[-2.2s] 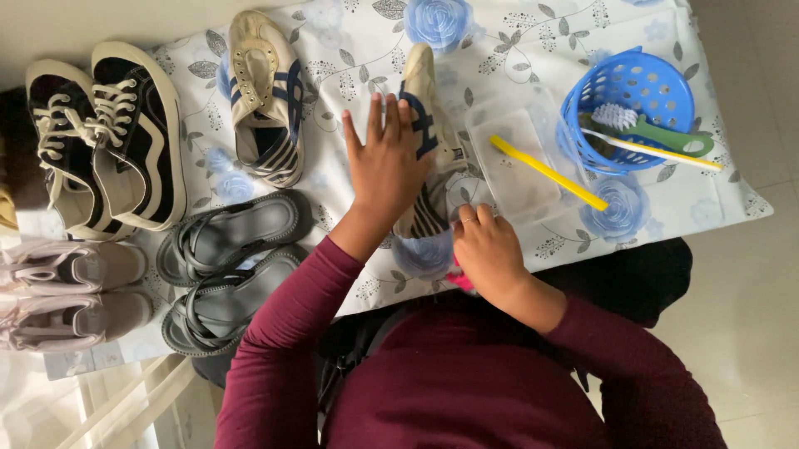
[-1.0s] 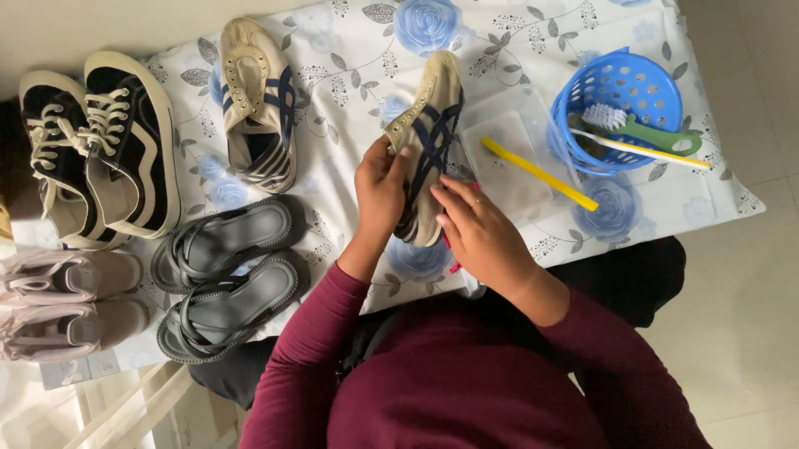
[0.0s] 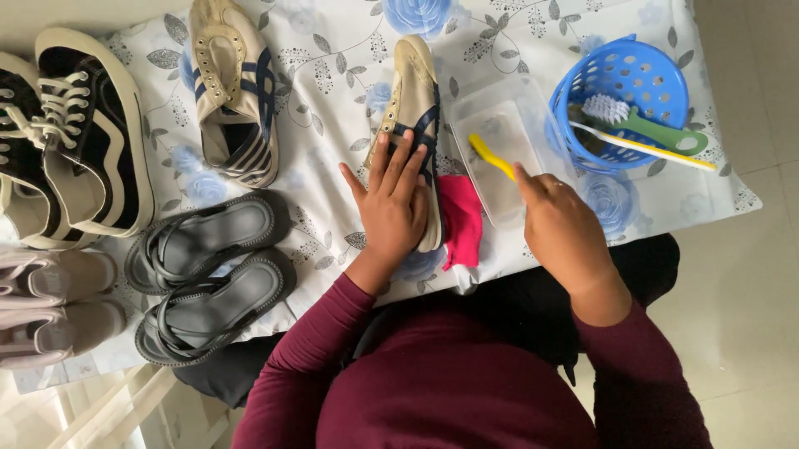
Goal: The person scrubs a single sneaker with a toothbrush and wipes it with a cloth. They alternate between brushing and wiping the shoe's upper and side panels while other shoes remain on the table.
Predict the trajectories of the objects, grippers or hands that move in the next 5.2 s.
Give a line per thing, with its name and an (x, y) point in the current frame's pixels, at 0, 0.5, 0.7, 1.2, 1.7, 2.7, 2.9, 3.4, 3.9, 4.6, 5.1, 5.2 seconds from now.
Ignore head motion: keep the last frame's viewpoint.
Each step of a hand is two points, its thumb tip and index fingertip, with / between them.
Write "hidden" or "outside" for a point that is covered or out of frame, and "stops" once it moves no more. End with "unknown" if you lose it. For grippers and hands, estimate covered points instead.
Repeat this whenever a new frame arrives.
yellow toothbrush: (522, 177) (506, 185) (510, 153) (475, 147) (477, 141) (471, 156) (476, 170) (476, 172) (475, 186) (476, 201) (482, 195) (479, 212)
left hand: (417, 177)/(424, 146) (417, 176)/(416, 137) (416, 176)/(411, 139) (422, 175)/(410, 137) (422, 176)/(410, 137) (417, 175)/(407, 137) (416, 174)/(406, 137) (417, 176)/(406, 137) (412, 177)/(405, 137) (430, 210)/(401, 139) stops
right hand: (534, 202)/(518, 169) (508, 207)/(496, 171) (521, 184)/(516, 144) (482, 170)/(476, 142) (485, 162)/(478, 133) (478, 183)/(472, 155) (483, 196)/(478, 168) (483, 197)/(477, 173) (477, 206)/(471, 187) (491, 218)/(479, 202) (492, 212)/(480, 203) (491, 227)/(477, 216)

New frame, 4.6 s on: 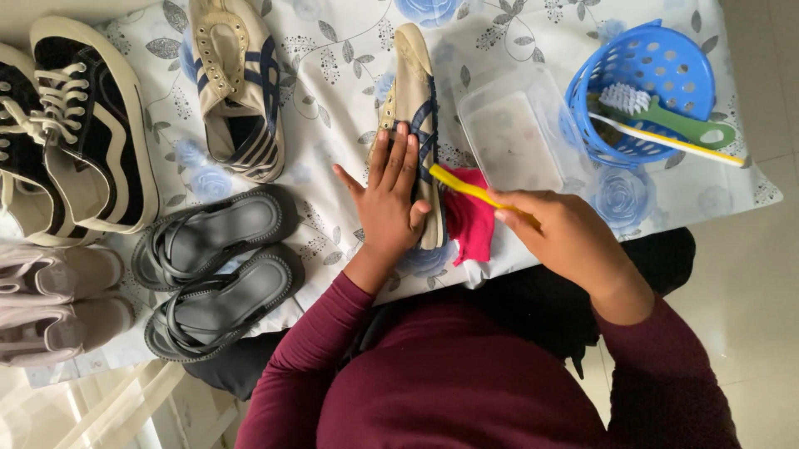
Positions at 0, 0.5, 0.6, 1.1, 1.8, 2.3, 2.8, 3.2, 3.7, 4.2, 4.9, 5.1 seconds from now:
yellow toothbrush: (492, 200) (497, 194) (494, 210) (505, 228) (504, 224) (503, 199) (517, 117) (470, 75) (459, 103) (449, 127) (449, 177) (444, 215)
left hand: (443, 209)/(413, 135) (444, 209)/(414, 135) (445, 211)/(414, 136) (440, 205)/(414, 135) (430, 177)/(415, 135) (429, 177)/(414, 136) (428, 177)/(416, 138) (412, 172)/(410, 138) stops
right hand: (506, 217)/(494, 200) (507, 210)/(495, 201) (505, 226)/(491, 215) (517, 235)/(503, 235) (512, 230)/(502, 223) (510, 201)/(485, 185) (481, 136)/(504, 133) (434, 101)/(469, 90) (431, 125)/(458, 114) (420, 161)/(446, 135) (425, 220)/(437, 189) (420, 249)/(428, 225)

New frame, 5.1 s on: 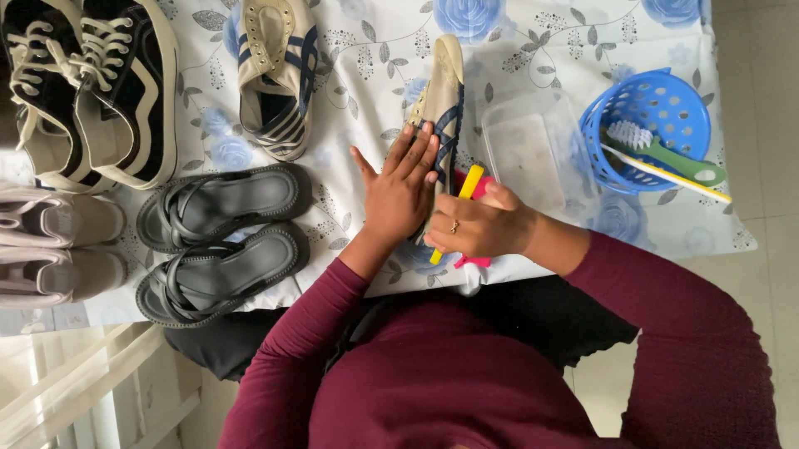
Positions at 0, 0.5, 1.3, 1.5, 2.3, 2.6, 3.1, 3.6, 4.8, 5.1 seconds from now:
yellow toothbrush: (456, 215) (467, 191) (464, 185) (447, 218) (473, 169) (479, 154) (487, 136) (531, 105) (528, 88) (557, 107)
right hand: (428, 244)/(438, 222) (439, 217)/(445, 192) (432, 214)/(450, 196) (424, 239)/(434, 233) (443, 198)/(456, 179) (446, 184)/(462, 170) (456, 152)/(474, 146) (488, 108)/(510, 112) (492, 87)/(507, 86) (539, 107)/(540, 92)

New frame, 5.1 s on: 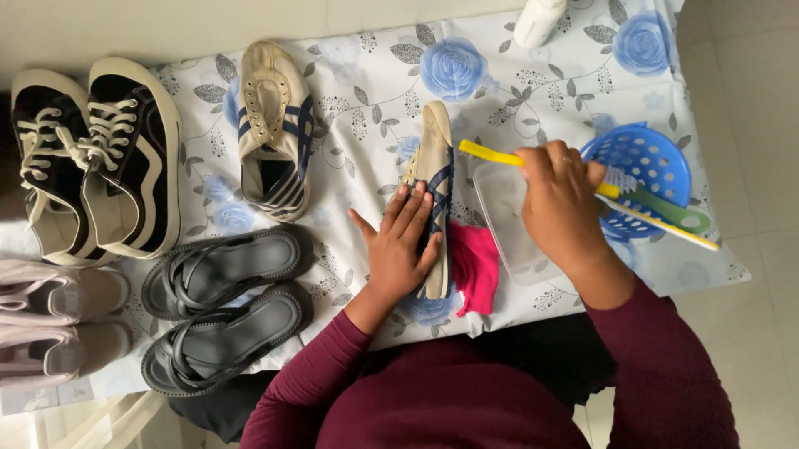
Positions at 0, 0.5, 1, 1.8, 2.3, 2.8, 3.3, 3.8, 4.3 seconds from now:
beige sneaker with navy stripes: (429, 197) (443, 200) (443, 196) (450, 189) (442, 197) stops
yellow toothbrush: (539, 168) (553, 229) (551, 232) (590, 252) (578, 224) (533, 247) (564, 220) (542, 230) (535, 243)
left hand: (439, 233)/(430, 194) (467, 201)/(435, 161) (455, 201)/(440, 134) (494, 212)/(485, 173) (490, 218)/(484, 183) (488, 228)/(484, 185) (491, 223)/(484, 186) stops
right hand: (522, 169)/(522, 155) (548, 232)/(549, 213) (544, 239)/(540, 217) (586, 253)/(595, 230) (579, 228)/(572, 228) (530, 247)/(524, 251) (568, 223)/(559, 228) (541, 230)/(535, 235) (529, 242)/(524, 248)

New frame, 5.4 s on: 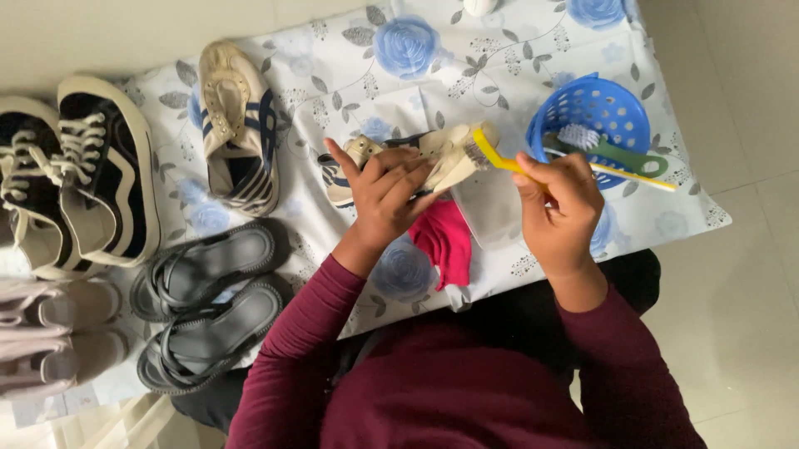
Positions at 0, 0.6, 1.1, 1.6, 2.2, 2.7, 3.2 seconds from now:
beige sneaker with navy stripes: (406, 163) (412, 166) (417, 150) (405, 150) (401, 149) (396, 146) (387, 145)
yellow toothbrush: (524, 172) (535, 186) (498, 199) (481, 219) (500, 217) (494, 217) (514, 195)
left hand: (443, 195)/(434, 167) (419, 213)/(428, 180) (439, 218)/(440, 188) (418, 222)/(435, 180) (410, 222)/(422, 183) (408, 217)/(417, 181) (379, 209)/(394, 177)
right hand: (526, 169)/(520, 155) (528, 186)/(529, 175) (492, 198)/(487, 190) (464, 222)/(465, 226) (485, 214)/(489, 230) (478, 220)/(482, 227) (508, 185)/(506, 198)

